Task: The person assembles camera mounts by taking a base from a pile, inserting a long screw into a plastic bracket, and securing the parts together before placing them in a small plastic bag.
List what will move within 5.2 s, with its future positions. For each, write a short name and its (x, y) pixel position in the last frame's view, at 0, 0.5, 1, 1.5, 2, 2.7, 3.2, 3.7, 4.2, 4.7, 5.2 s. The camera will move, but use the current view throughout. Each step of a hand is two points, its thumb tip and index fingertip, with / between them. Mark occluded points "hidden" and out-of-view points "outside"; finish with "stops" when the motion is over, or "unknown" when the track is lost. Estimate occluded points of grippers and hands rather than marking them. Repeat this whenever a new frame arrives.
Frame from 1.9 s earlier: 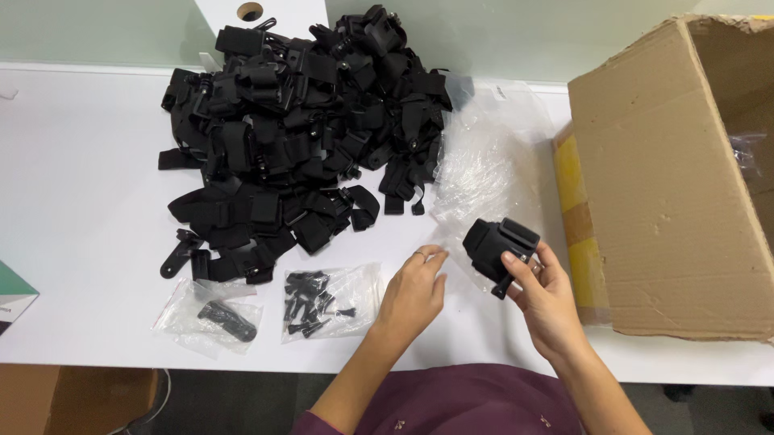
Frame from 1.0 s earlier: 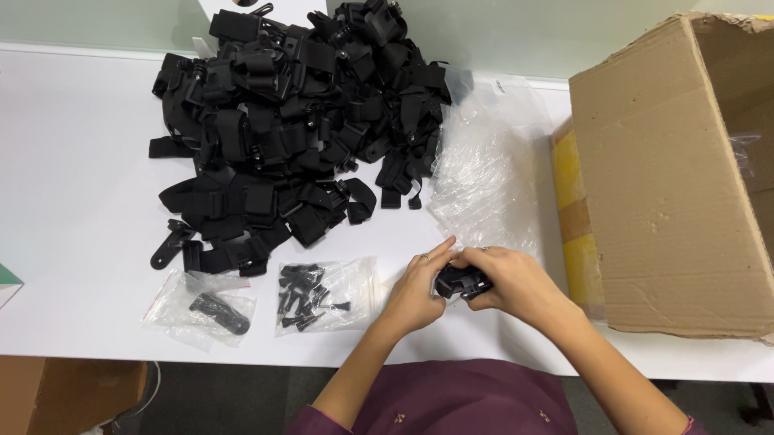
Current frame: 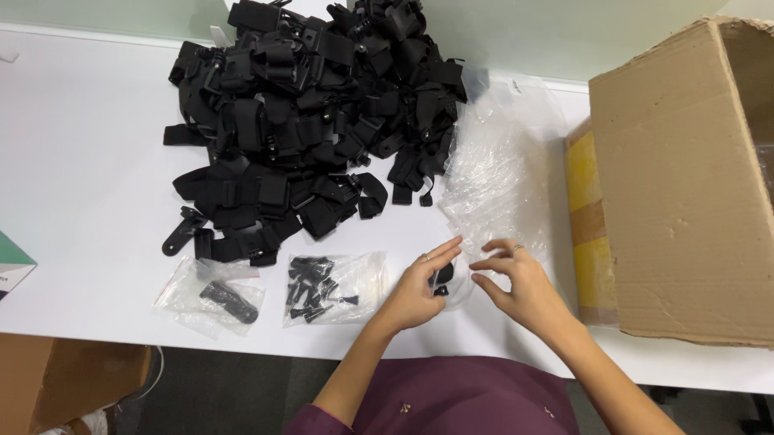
black head strap mount: (441, 278) (447, 277) (469, 267) (454, 276) (430, 266) (433, 271) (439, 269) (442, 269) (442, 270) (448, 275) (451, 278)
small clear zip bag: (450, 283) (451, 277) (465, 266) (451, 275) (435, 264) (437, 268) (441, 266) (443, 265) (444, 267) (448, 271) (452, 273)
left hand: (432, 300)/(460, 249) (418, 280)/(426, 282) (421, 282)/(406, 234) (412, 266)/(411, 258) (405, 260)/(403, 255) (408, 265)/(401, 251) (416, 264)/(414, 262) (422, 264)/(417, 256) (424, 262)/(421, 261) (430, 264)/(429, 261) (443, 269)/(440, 259)
right hand: (476, 280)/(473, 266) (486, 281)/(485, 276) (491, 277)/(489, 272) (479, 276)/(475, 272) (480, 264)/(479, 252) (475, 264)/(476, 260) (469, 266)/(473, 256) (473, 261)/(470, 251) (463, 261)/(465, 257) (459, 264)/(461, 260) (458, 272)/(458, 266)

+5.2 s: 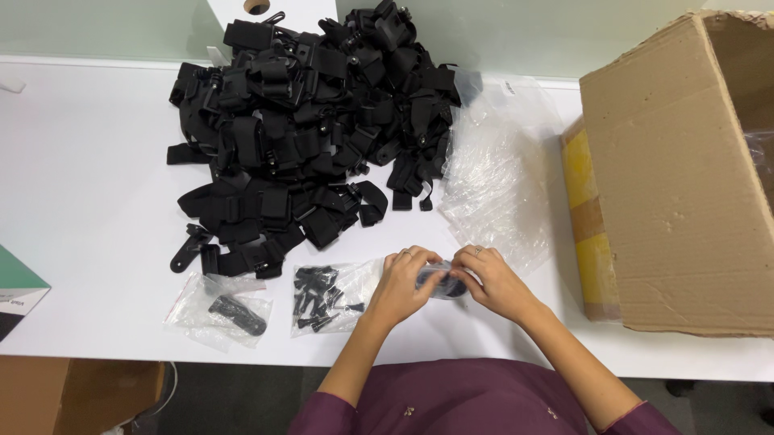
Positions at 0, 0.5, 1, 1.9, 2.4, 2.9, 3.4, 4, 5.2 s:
black head strap mount: (443, 284) (485, 292) (714, 288) outside (694, 244) outside stops
small clear zip bag: (443, 279) (486, 286) (736, 280) outside (694, 239) outside stops
small clear zip bag: hidden hidden hidden hidden hidden hidden hidden (489, 251) (464, 245)
left hand: (440, 274)/(436, 264) (470, 281)/(459, 278) (638, 259)/(611, 242) (680, 159)/(701, 136) (650, 157)/(692, 148) (517, 201)/(511, 181) (383, 254)/(346, 231) (374, 289)/(348, 264) (458, 273)/(449, 259)
right hand: (455, 276)/(454, 270) (488, 283)/(492, 277) (683, 270)/(771, 274) outside (697, 261)/(690, 238) (735, 209)/(720, 168) (599, 231)/(577, 184) (483, 274)/(506, 233) (461, 281)/(453, 272)

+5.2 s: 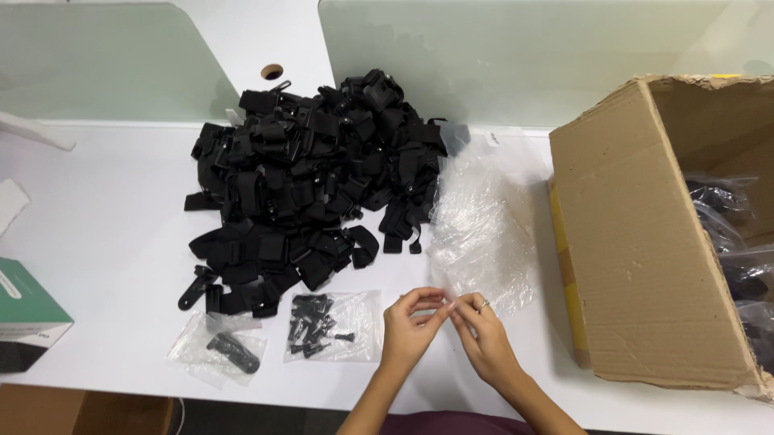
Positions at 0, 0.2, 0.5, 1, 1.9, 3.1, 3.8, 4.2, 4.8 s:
small clear zip bag: (458, 279) (454, 282) (455, 288) (473, 289) (462, 297) (429, 296) (445, 321) stops
black head strap mount: (271, 248) (271, 248) (271, 248) (271, 248) (271, 248) (271, 248) (271, 248) (278, 255) (334, 267)
left hand: (451, 307)/(443, 293) (448, 306)/(443, 294) (448, 311)/(441, 300) (457, 313)/(457, 306) (436, 316)/(432, 302) (440, 331)/(441, 316) (332, 261)/(295, 249) (288, 252)/(266, 248) (301, 267)/(328, 247)
right hand: (454, 315)/(447, 305) (451, 318)/(440, 306) (454, 319)/(451, 310) (460, 325)/(464, 322) (477, 311)/(479, 307) (454, 310)/(447, 289) (467, 267)/(465, 250) (436, 292)/(430, 274) (423, 309)/(413, 293)

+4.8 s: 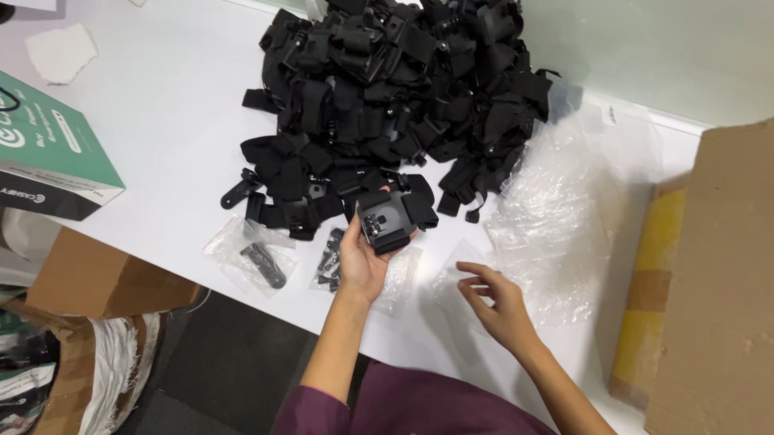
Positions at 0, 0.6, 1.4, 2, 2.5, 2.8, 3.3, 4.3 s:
black head strap mount: (387, 221) (346, 250) (412, 264) (450, 287) (483, 299) (485, 292) (484, 303) (489, 320)
long black thumb screw: hidden (377, 287) (489, 255) (481, 272) (505, 287) (514, 282) (513, 287) (507, 307)
left hand: (349, 205)/(383, 191) (307, 238)/(318, 218) (416, 270)/(399, 254) (450, 285)/(456, 260) (483, 292)/(494, 271) (488, 288)/(497, 265) (486, 298)/(495, 275) (492, 315)/(500, 296)
right hand: (463, 289)/(458, 268) (400, 298)/(398, 282) (502, 269)/(507, 252) (495, 286)/(501, 261) (517, 279)/(518, 268) (541, 289)/(557, 267) (523, 300)/(508, 295) (532, 290)/(510, 321)

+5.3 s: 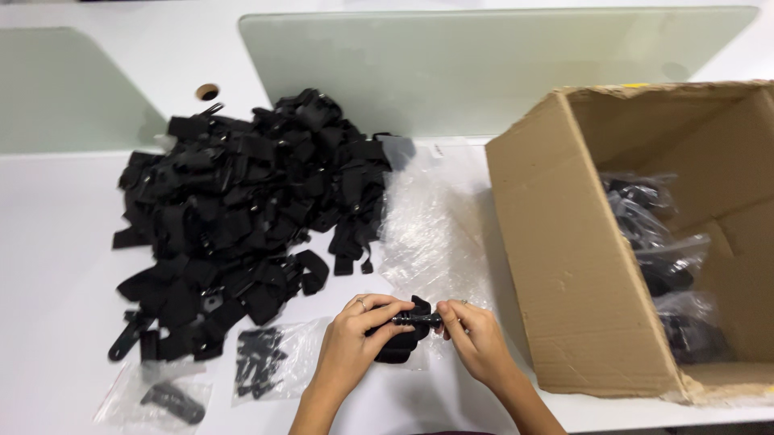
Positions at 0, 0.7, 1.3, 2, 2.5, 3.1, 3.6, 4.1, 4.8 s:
black head strap mount: (405, 331) (434, 319) (427, 319) (420, 337) (409, 323) (374, 325) (384, 337) (394, 293) (389, 279)
long black thumb screw: (428, 320) (465, 314) (455, 317) (439, 322) (433, 307) (405, 317) (409, 315) (413, 310) (422, 323)
left hand: (406, 329)/(410, 307) (429, 315)/(440, 292) (419, 316)/(429, 292) (420, 327)/(425, 305) (409, 313)/(414, 291) (384, 325)/(389, 306) (392, 328)/(394, 308) (389, 331)/(383, 282) (370, 296)/(383, 287)
right hand: (442, 307)/(439, 323) (481, 334)/(484, 310) (459, 330)/(463, 310) (446, 328)/(456, 336) (434, 319)/(439, 306) (411, 303)/(426, 332) (420, 310)/(427, 338) (422, 305)/(410, 321) (421, 338)/(425, 308)

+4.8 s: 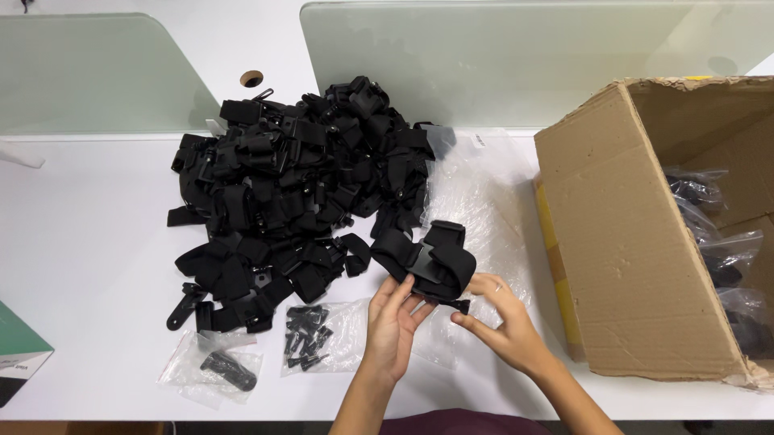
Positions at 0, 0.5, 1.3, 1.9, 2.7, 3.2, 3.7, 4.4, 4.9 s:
small clear zip bag: (433, 343) (433, 343) (433, 343) (433, 343) (433, 343) (433, 343) (460, 319) (460, 332) (459, 329)
black head strap mount: (426, 262) (440, 266) (426, 274) (437, 287) (452, 303) (520, 302) (510, 304) (473, 320) (468, 320)
long black thumb screw: (457, 306) hidden hidden hidden hidden (545, 310) (532, 313) (489, 343) (485, 344)
left hand: (407, 277)/(419, 270) (396, 287)/(417, 259) (419, 278)/(410, 255) (434, 293)/(427, 272) (423, 298)/(439, 273) (440, 371)/(465, 291) (463, 345)/(456, 290) (471, 352)/(462, 293) (463, 351)/(455, 284)
right hand: (455, 320)/(460, 292) (460, 295)/(458, 273) (475, 318)/(466, 259) (459, 299)/(467, 258) (440, 331)/(446, 282) (550, 286)/(513, 289) (539, 288)/(512, 291) (481, 310)/(482, 307) (474, 317)/(473, 309)

